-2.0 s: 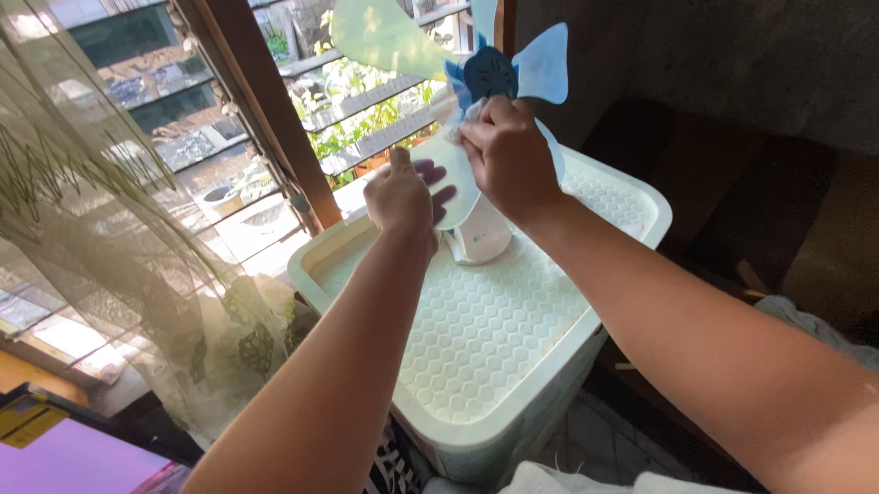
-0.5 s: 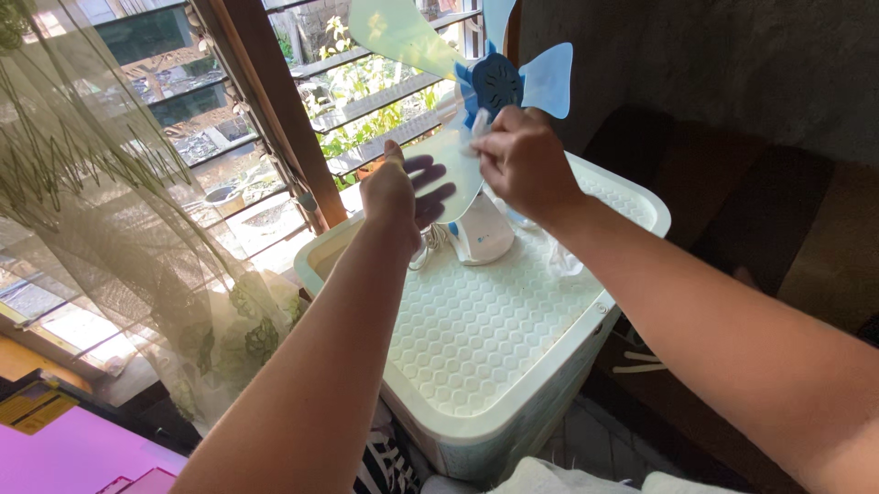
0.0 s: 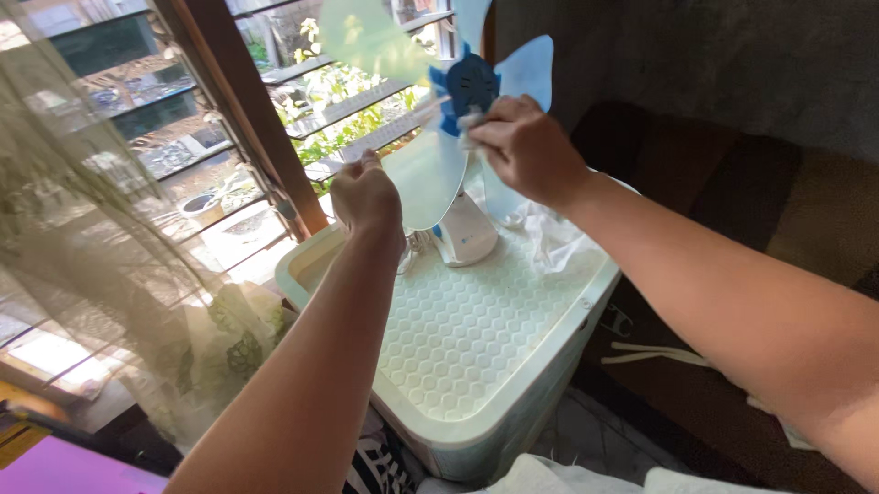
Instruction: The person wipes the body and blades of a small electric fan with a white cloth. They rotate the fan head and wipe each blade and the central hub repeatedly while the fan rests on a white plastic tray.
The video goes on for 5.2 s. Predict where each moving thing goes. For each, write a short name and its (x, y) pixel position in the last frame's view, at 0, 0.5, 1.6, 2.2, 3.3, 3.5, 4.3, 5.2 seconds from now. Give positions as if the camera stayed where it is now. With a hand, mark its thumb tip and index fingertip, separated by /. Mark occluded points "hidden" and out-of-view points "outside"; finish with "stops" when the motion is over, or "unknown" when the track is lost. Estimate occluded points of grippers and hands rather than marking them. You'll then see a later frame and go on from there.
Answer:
small white wiping cloth: (470, 130) (533, 116) (487, 162) (441, 170) (489, 183) (480, 183) (470, 173) (509, 144)
left hand: (364, 149)/(361, 160) (520, 215)/(474, 205) (497, 217)/(483, 198) (502, 195)/(480, 188) (500, 213)/(475, 197) (502, 210)/(481, 203) (510, 203)/(499, 205) (492, 195)/(503, 197)
right hand: (477, 151)/(473, 143) (531, 119)/(532, 122) (480, 154)/(490, 162) (453, 166)/(473, 167) (485, 159)/(485, 166) (470, 174)/(492, 181) (452, 167)/(477, 162) (528, 114)/(517, 105)

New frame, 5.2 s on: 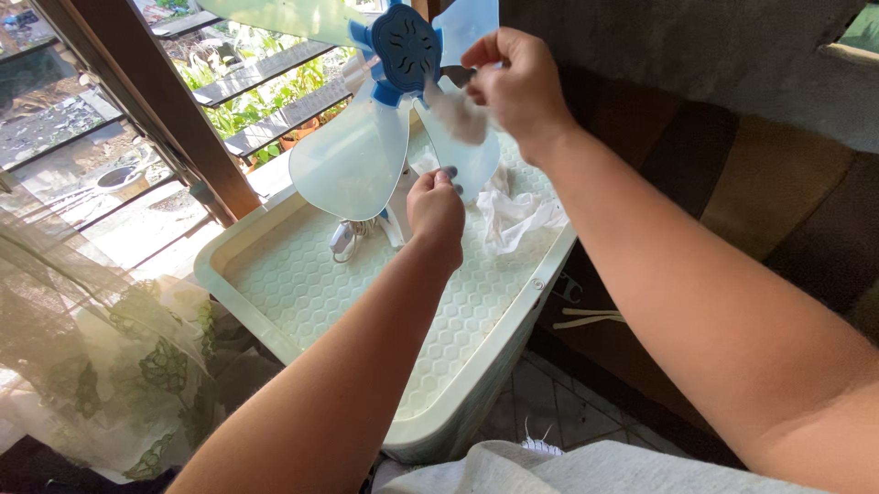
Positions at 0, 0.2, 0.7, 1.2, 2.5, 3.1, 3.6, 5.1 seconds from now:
small white wiping cloth: (459, 113) (467, 183) (520, 264) (505, 208) (477, 164) (455, 180) (479, 210) (457, 124)
left hand: (443, 171)/(456, 172) (441, 175)/(457, 176) (456, 203)/(454, 209) (480, 208)/(481, 207) (446, 189)/(458, 169) (448, 180)/(456, 176) (435, 184)/(447, 182) (420, 196)/(434, 190)
right hand: (479, 77)/(466, 66) (439, 113)/(448, 106) (474, 167)/(475, 164) (509, 189)/(508, 202) (472, 155)/(502, 141) (470, 182)/(466, 177) (474, 191)/(467, 193) (458, 124)/(450, 95)

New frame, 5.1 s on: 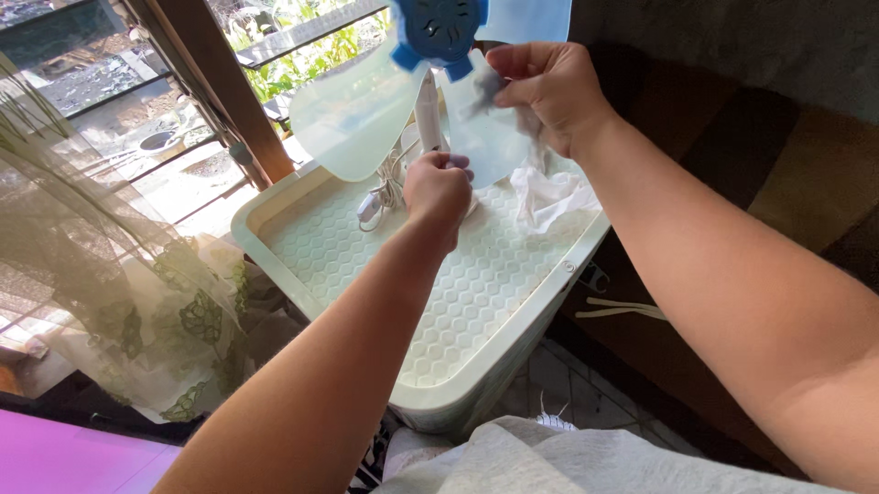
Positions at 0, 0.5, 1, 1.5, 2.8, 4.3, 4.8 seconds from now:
small white wiping cloth: (494, 93) (500, 150) (449, 158) (455, 177) (446, 131) (431, 128) (512, 44)
left hand: (450, 167)/(464, 162) (425, 170)/(433, 159) (402, 165)/(395, 159) (401, 167)/(416, 175) (419, 156)/(447, 163) (410, 148)/(441, 175) (388, 154)/(383, 161)
right hand: (495, 93)/(489, 61) (489, 105)/(490, 112) (482, 63)/(423, 101) (483, 197)/(434, 156) (462, 139)/(452, 117) (432, 136)/(425, 124) (509, 25)/(506, 20)

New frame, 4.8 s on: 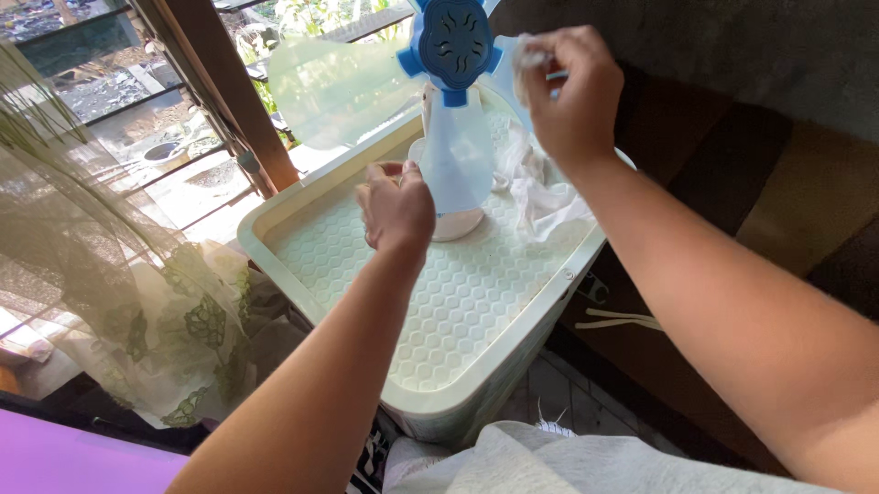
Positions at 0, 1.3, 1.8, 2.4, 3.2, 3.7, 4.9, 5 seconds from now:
small electric fan with blue blades: (452, 85) (467, 88) (465, 95) (469, 103) (472, 103) stops
small white wiping cloth: (529, 69) (465, 182) (486, 190) (489, 203) (471, 158) (470, 189) (483, 174) (480, 182)
left hand: (408, 167)/(402, 174) (430, 166)/(462, 173) (434, 155)/(479, 186) (452, 165)/(499, 190) (450, 164)/(489, 191) (444, 158)/(478, 184) (451, 166)/(479, 189) (453, 156)/(485, 194)
right hand: (526, 51)/(524, 47) (470, 193)/(475, 168) (492, 197)/(495, 181) (498, 220)/(493, 202) (478, 171)/(473, 157) (477, 219)/(468, 203) (484, 193)/(481, 179) (475, 220)/(476, 195)

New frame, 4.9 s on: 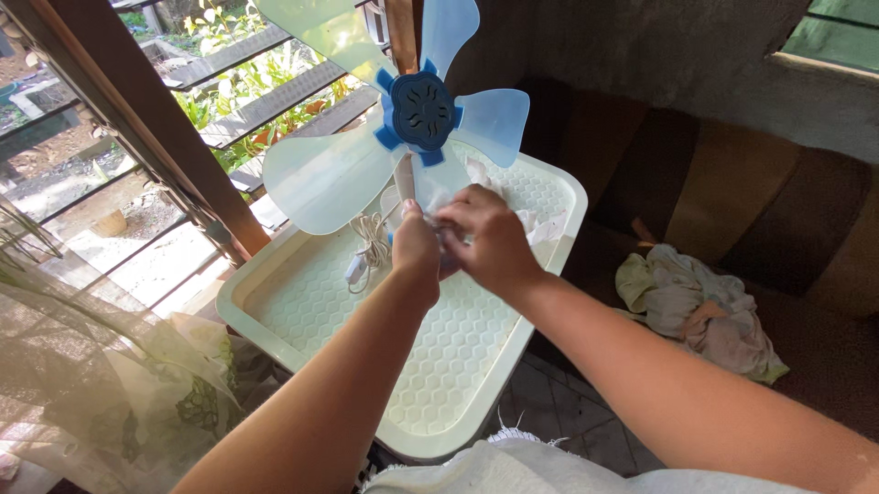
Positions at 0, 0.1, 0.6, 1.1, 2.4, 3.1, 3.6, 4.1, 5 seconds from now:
small white wiping cloth: (441, 214) (439, 222) (481, 212) (473, 212) (467, 213) (486, 219) (481, 200) (492, 175) (429, 215)
left hand: (408, 205)/(437, 220) (408, 195)/(443, 224) (407, 205)/(459, 225) (406, 205)/(452, 228) (407, 204)/(455, 227) (408, 202)/(451, 212) (410, 204)/(446, 217) (414, 198)/(445, 209) (419, 227)/(420, 209)
right hand: (444, 232)/(440, 219) (440, 258)/(437, 235) (474, 221)/(473, 214) (457, 217)/(465, 211) (465, 217)/(461, 204) (494, 198)/(481, 204) (450, 214)/(471, 214) (473, 180)/(482, 190) (436, 207)/(429, 203)

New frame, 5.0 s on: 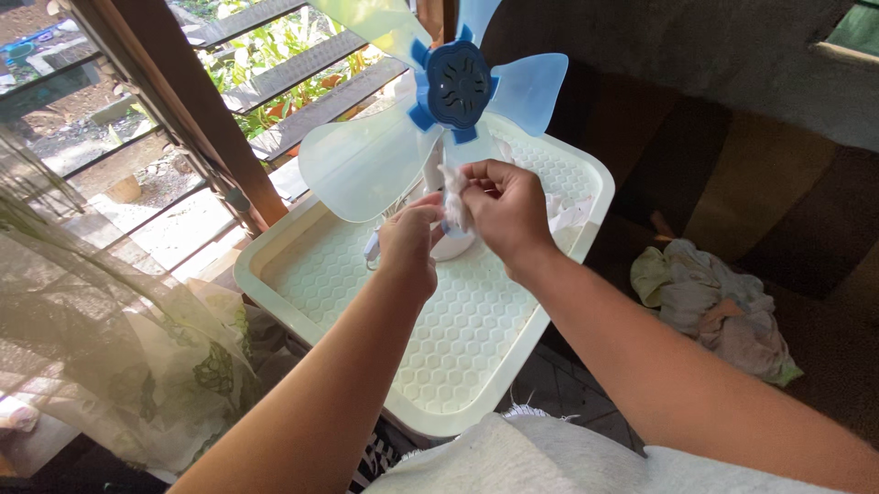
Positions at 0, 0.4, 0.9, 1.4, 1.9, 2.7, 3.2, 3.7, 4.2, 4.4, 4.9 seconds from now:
small electric fan with blue blades: (453, 119) (450, 120) (443, 120) (447, 101) (447, 123) (447, 109) (448, 99) (444, 106) (446, 123) stops
small white wiping cloth: (455, 196) (414, 162) (421, 236) (439, 137) (440, 225) (424, 178) (430, 174) (439, 114) (499, 181) (515, 171) (506, 187)
left hand: (441, 209)/(442, 191) (312, 183)/(340, 181) (322, 156)/(328, 167) (340, 197)/(358, 199) (326, 184)/(345, 189) (348, 181)/(349, 191) (357, 185)/(354, 195) (357, 187)/(350, 203) (372, 208)/(333, 203) (403, 228)/(375, 224) (446, 222)/(447, 228)
right hand: (463, 189)/(455, 184) (371, 166)/(410, 190) (408, 212)/(405, 224) (439, 122)/(435, 127) (441, 222)/(431, 213) (415, 139)/(418, 159) (415, 143)/(441, 160) (429, 105)/(434, 110) (496, 168)/(493, 165) (526, 151)/(524, 145) (507, 171)/(506, 159)

